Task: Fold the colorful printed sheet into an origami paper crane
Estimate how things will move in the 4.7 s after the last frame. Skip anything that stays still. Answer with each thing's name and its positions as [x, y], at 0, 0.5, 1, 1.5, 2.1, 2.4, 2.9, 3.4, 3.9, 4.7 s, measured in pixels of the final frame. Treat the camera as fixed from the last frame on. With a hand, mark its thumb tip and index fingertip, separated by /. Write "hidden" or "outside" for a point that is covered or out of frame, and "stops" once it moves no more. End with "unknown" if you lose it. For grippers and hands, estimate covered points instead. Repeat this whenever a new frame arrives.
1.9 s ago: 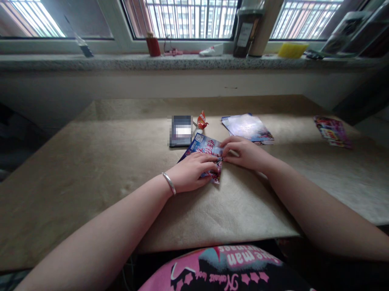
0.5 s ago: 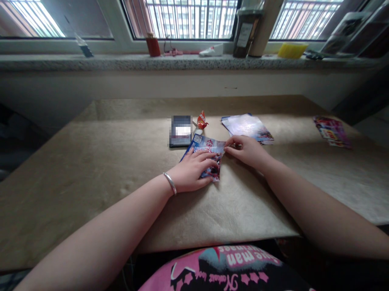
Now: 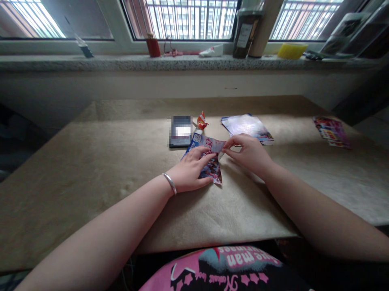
colorful printed origami sheet: [210, 158] [212, 159] [211, 158] [211, 154] [210, 158] [210, 158] [209, 155] [210, 153] [211, 153] [214, 151]
left hand: [213, 180]/[216, 156] [215, 187]/[213, 142] [213, 184]/[217, 159] [212, 184]/[217, 165] [211, 174]/[212, 139] [211, 168]/[212, 138] [211, 162]/[212, 142] [215, 160]/[210, 148] [213, 158]/[213, 147] [211, 154]/[212, 148]
right hand: [224, 150]/[226, 150] [223, 157]/[226, 158] [221, 150]/[227, 139] [220, 149]/[222, 139] [217, 158]/[223, 153] [218, 159]/[218, 157] [221, 156]/[216, 152] [217, 158]/[212, 150] [220, 155]/[215, 151] [222, 155]/[218, 152]

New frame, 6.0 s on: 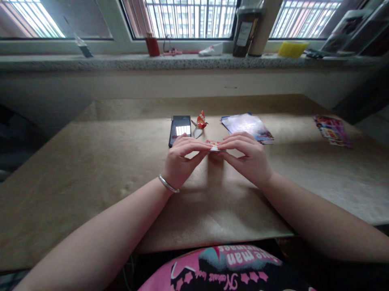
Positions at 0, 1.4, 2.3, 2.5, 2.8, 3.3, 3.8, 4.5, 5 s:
left hand: [208, 151]/[211, 151] [211, 153]/[211, 152] [211, 158]/[211, 160] [211, 158]/[211, 161] [211, 158]/[210, 160] [209, 157]/[207, 159] [207, 153]/[205, 156] [203, 148]/[203, 148] [205, 149]/[203, 148]
right hand: [221, 153]/[218, 152] [221, 154]/[219, 155] [218, 158]/[216, 160] [219, 158]/[218, 160] [220, 158]/[219, 159] [222, 156]/[221, 158] [223, 155]/[222, 156] [224, 150]/[222, 148] [223, 149]/[223, 149]

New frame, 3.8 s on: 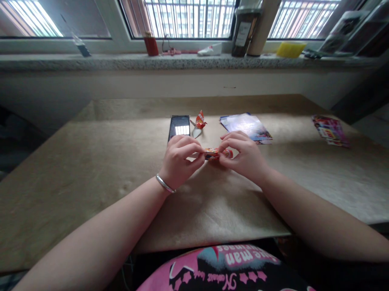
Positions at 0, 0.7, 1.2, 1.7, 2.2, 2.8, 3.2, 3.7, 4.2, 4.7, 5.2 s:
colorful printed origami sheet: [213, 153] [213, 148] [213, 146] [212, 141] [208, 136] [209, 145] [209, 147] [207, 151] [209, 154] stops
left hand: [205, 153]/[204, 156] [202, 148]/[202, 148] [204, 149]/[202, 148] [199, 145]/[200, 143] [197, 144]/[197, 139] [197, 155]/[202, 134] [197, 155]/[200, 129] [195, 148]/[197, 139] [195, 152]/[202, 143] [194, 153]/[201, 149] [200, 153]/[202, 150]
right hand: [222, 154]/[221, 156] [223, 150]/[220, 147] [222, 149]/[222, 149] [224, 147]/[224, 143] [224, 149]/[225, 145] [224, 149]/[221, 142] [219, 157]/[215, 148] [219, 159]/[216, 158] [218, 163]/[216, 158] [220, 164]/[217, 164] [216, 159]/[221, 151]

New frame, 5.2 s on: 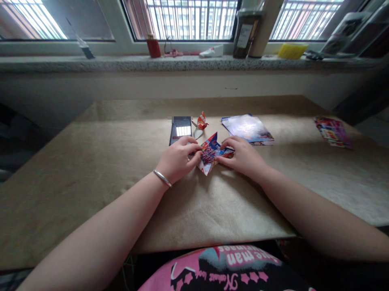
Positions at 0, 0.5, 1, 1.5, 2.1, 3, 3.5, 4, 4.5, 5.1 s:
left hand: [201, 153]/[202, 150] [200, 155]/[205, 152] [199, 154]/[203, 152] [199, 154]/[203, 151] [198, 157]/[202, 148] [202, 157]/[198, 132] [202, 156]/[205, 143] [212, 186]/[201, 129] [210, 190]/[204, 131] [209, 160]/[203, 135]
right hand: [216, 159]/[221, 151] [216, 158]/[219, 145] [216, 156]/[218, 142] [217, 157]/[215, 142] [217, 156]/[219, 147] [218, 153]/[220, 147] [221, 161]/[218, 153] [218, 154]/[221, 154] [218, 150]/[223, 152] [218, 147]/[222, 151]

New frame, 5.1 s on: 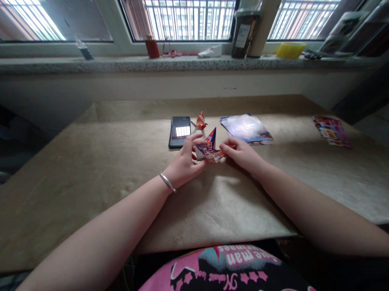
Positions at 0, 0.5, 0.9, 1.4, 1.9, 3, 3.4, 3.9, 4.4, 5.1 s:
colorful printed origami sheet: [211, 150] [209, 144] stops
left hand: [209, 161]/[203, 136] [202, 152]/[197, 133] [203, 155]/[199, 135] [202, 147]/[197, 137] [201, 146]/[197, 143] [210, 152]/[204, 146] [208, 150]/[200, 143] [211, 154]/[205, 146] stops
right hand: [218, 147]/[223, 151] [224, 148]/[222, 143] [219, 145]/[215, 144] [220, 147]/[228, 140] [220, 145]/[226, 141] [215, 148]/[218, 147] [213, 153]/[216, 142] [211, 151]/[213, 145] [212, 153]/[211, 147] [213, 150]/[212, 144]

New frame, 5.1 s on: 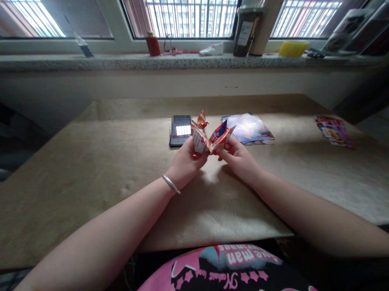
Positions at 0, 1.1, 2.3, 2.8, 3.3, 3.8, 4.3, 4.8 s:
colorful printed origami sheet: [211, 142] [212, 149] [212, 156] [213, 159] [212, 160] [212, 160] [211, 158] [209, 155]
left hand: [211, 154]/[207, 146] [211, 150]/[204, 151] [212, 154]/[208, 153] [213, 157]/[210, 157] [211, 157]/[210, 157] [210, 157]/[210, 157] [212, 158]/[209, 153] [209, 160]/[209, 148]
right hand: [214, 150]/[214, 143] [219, 147]/[219, 146] [215, 153]/[219, 152] [214, 156]/[217, 155] [212, 157]/[215, 157] [212, 156]/[213, 157] [211, 155]/[214, 154] [208, 158]/[210, 153]

